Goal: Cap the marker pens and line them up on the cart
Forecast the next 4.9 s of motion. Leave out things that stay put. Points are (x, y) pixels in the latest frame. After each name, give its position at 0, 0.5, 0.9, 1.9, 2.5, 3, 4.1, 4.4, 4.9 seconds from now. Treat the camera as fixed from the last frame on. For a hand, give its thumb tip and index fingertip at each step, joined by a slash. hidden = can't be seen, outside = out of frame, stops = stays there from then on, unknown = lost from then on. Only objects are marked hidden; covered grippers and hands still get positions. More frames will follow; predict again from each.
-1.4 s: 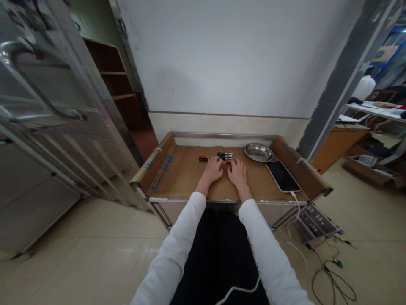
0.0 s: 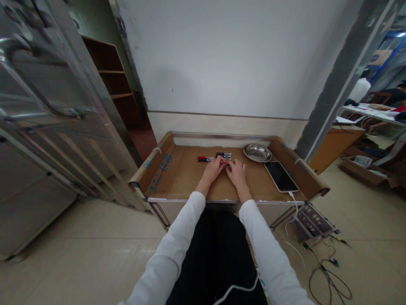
black-capped marker pen: (224, 159) (223, 159) (224, 164) (209, 160) (204, 162) hidden (202, 163) stops
left hand: (224, 164)/(225, 162) (223, 167)/(225, 157) (224, 166)/(225, 163) (209, 162)/(209, 160) (213, 164)/(214, 160) (212, 162)/(212, 161) (220, 162)/(220, 160) (221, 162)/(220, 162) (223, 164)/(223, 163)
right hand: (228, 167)/(227, 164) (232, 163)/(231, 161) (235, 163)/(233, 161) (229, 168)/(229, 152) (228, 169)/(228, 157) (224, 169)/(225, 159) (227, 164)/(226, 158) (230, 165)/(228, 161) (229, 164)/(229, 164)

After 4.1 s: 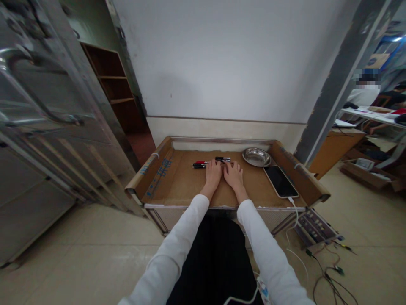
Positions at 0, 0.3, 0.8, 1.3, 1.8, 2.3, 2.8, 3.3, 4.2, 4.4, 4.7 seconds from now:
black-capped marker pen: (223, 160) (223, 160) (223, 160) (223, 160) (223, 161) (224, 167) (222, 165) (211, 165) (202, 169) stops
left hand: (219, 166)/(219, 165) (220, 167)/(220, 166) (222, 168)/(222, 167) (223, 167)/(225, 166) (223, 167)/(225, 160) (227, 171)/(226, 167) (224, 167)/(224, 165) (214, 166)/(213, 164) (209, 171)/(205, 167) (211, 168)/(210, 166) (215, 165)/(215, 164)

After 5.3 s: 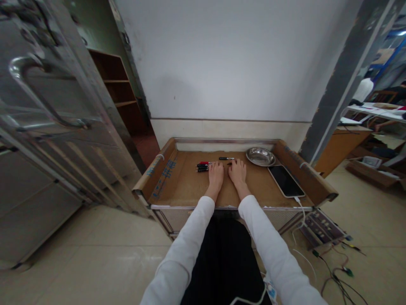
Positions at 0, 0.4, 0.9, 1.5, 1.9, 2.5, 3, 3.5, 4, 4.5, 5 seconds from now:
black-capped marker pen: (226, 158) (226, 158) (226, 158) (226, 158) (226, 158) (226, 158) (228, 159) (227, 162) (225, 166) (210, 165) (210, 165)
left hand: (221, 167)/(222, 166) (219, 167)/(219, 166) (224, 168)/(227, 165) (224, 165)/(229, 164) (225, 164)/(228, 164) (225, 165)/(227, 161) (231, 165)/(231, 156) (235, 171)/(235, 170) (226, 169)/(226, 166) (212, 168)/(211, 167) (211, 172)/(208, 169)

